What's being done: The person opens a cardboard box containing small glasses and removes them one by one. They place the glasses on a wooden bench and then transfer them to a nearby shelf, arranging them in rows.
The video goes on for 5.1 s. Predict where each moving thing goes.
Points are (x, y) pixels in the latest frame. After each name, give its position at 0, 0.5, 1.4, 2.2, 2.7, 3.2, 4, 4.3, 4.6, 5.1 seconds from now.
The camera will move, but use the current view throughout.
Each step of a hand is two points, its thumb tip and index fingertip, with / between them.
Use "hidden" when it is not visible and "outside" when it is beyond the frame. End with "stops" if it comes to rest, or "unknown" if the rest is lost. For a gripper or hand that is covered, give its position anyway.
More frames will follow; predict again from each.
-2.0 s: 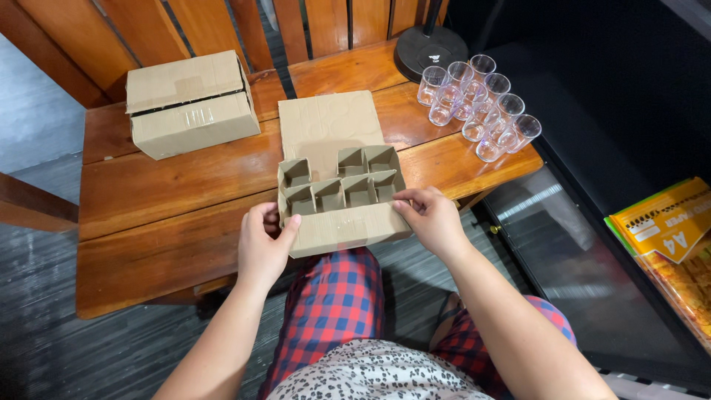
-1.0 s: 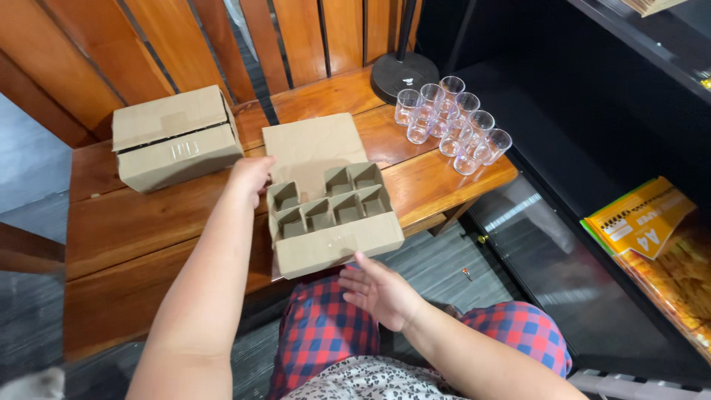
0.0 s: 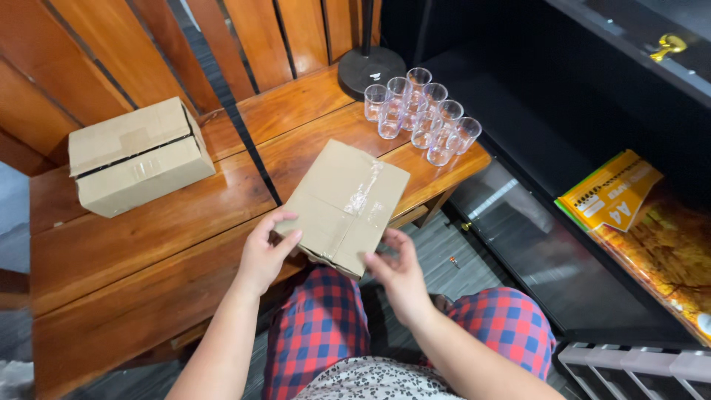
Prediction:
cardboard box with dividers: (342, 209) (339, 213) (428, 221) (505, 201) (509, 185) (517, 121) (495, 43) (482, 47) (473, 57) (466, 57)
left hand: (300, 234)/(294, 215) (292, 241)/(285, 226) (377, 264)/(353, 244) (442, 243)/(425, 221) (443, 208)/(423, 183) (462, 144)/(442, 129) (455, 48)/(447, 38) (437, 47)/(431, 39) (433, 53)/(427, 46) (426, 61)/(418, 50)
right hand: (366, 254)/(386, 231) (372, 268)/(378, 248) (465, 298)/(468, 285) (539, 287)/(536, 275) (522, 271)/(531, 260) (520, 198)/(539, 184) (504, 107)/(512, 88) (489, 103)/(491, 90) (484, 102)/(481, 97) (476, 93)/(470, 92)

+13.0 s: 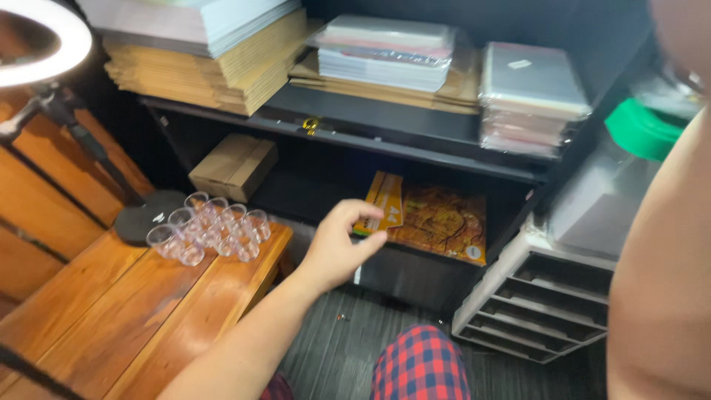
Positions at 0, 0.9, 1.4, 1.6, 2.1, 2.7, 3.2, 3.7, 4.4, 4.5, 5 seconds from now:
clear shot glass: hidden (244, 250) (245, 248) (243, 248) (243, 252) (245, 197) (282, 70) (289, 66) (289, 73) stops
left hand: (382, 237)/(379, 217) (232, 282)/(230, 276) (243, 272)/(228, 255) (243, 272)/(229, 255) (246, 271)/(233, 258) (251, 218)/(231, 202) (287, 94)/(271, 78) (296, 84)/(281, 75) (290, 94)/(288, 86) (291, 93)/(288, 89) (289, 99)/(292, 92)

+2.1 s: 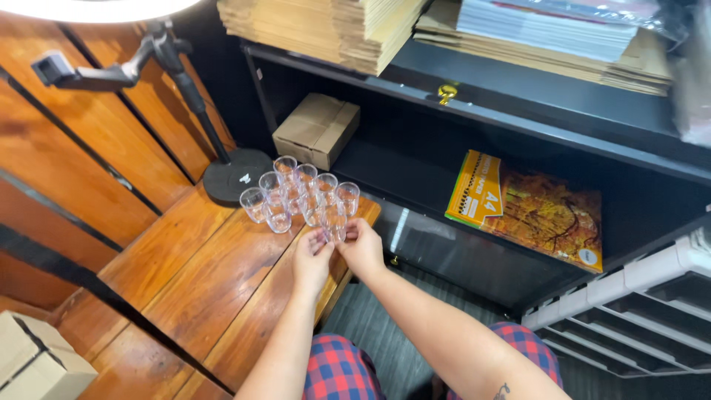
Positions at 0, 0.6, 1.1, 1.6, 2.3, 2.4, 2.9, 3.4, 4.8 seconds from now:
clear shot glass: (333, 223) (369, 170) (435, 20) (429, 16) (427, 25) (428, 24) (434, 24) stops
left hand: (334, 243)/(320, 228) (376, 194)/(355, 175) (437, 51)/(420, 29) (439, 40)/(418, 26) (432, 52)/(426, 41) (431, 51)/(426, 45) (435, 58)/(436, 50) (383, 198)/(380, 188) (358, 240)/(339, 211)
right hand: (336, 244)/(345, 227) (367, 193)/(383, 176) (431, 50)/(453, 33) (433, 40)/(444, 23) (436, 46)/(439, 24) (436, 45)/(442, 33) (444, 37)/(441, 29) (419, 143)/(418, 128) (350, 221)/(357, 198)

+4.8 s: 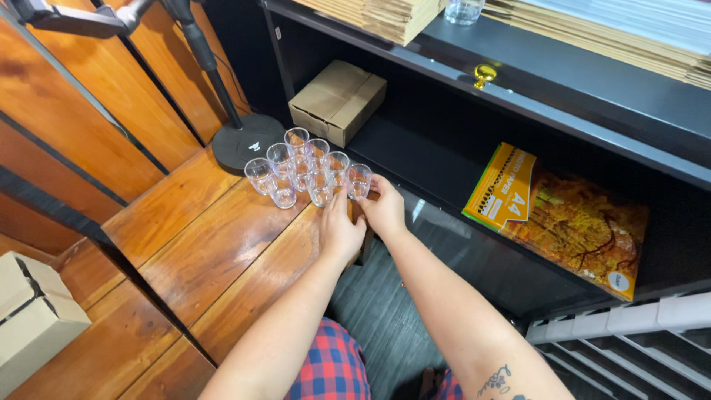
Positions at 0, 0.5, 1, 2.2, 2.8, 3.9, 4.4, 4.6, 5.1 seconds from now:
clear shot glass: (358, 181) (361, 185) (380, 180) outside outside (510, 7) (507, 16) stops
left hand: (361, 219)/(345, 187) (362, 215)/(348, 188) (383, 215)/(365, 183) (527, 29)/outside (520, 34)/(506, 0) (509, 61)/(502, 24) (404, 203)/(405, 190) (351, 218)/(349, 210) (319, 213)/(314, 207)
right hand: (356, 199)/(367, 176) (359, 200)/(371, 180) (379, 198)/(392, 177) (536, 12)/outside (522, 23)/(542, 2) (522, 32)/(542, 17) (463, 148)/(463, 132) (413, 196)/(412, 184) (347, 230)/(349, 217)

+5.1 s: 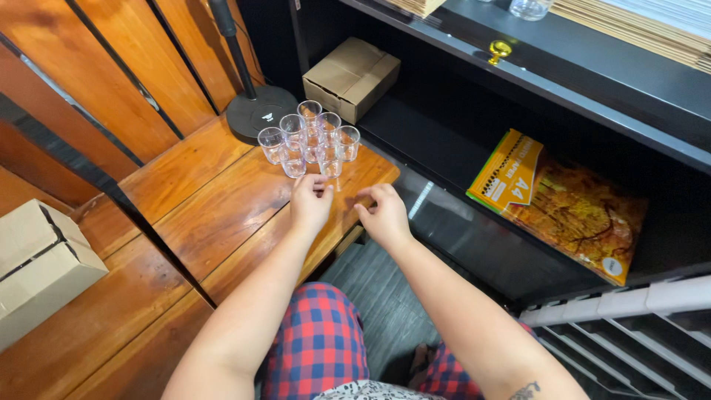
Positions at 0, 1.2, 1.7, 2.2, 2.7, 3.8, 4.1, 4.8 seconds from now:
clear shot glass: (531, 8) (531, 8) (531, 8) (531, 8) hidden outside outside outside
clear shot glass: (330, 161) (326, 161) (334, 160) (412, 66) outside outside outside outside
left hand: (329, 188)/(324, 181) (328, 178)/(309, 161) (336, 175)/(318, 159) (419, 89)/(398, 61) outside outside outside (345, 189)/(343, 180)
right hand: (356, 206)/(359, 192) (327, 178)/(337, 161) (334, 178)/(343, 158) (411, 97)/(429, 72) outside outside outside (405, 146)/(416, 131)

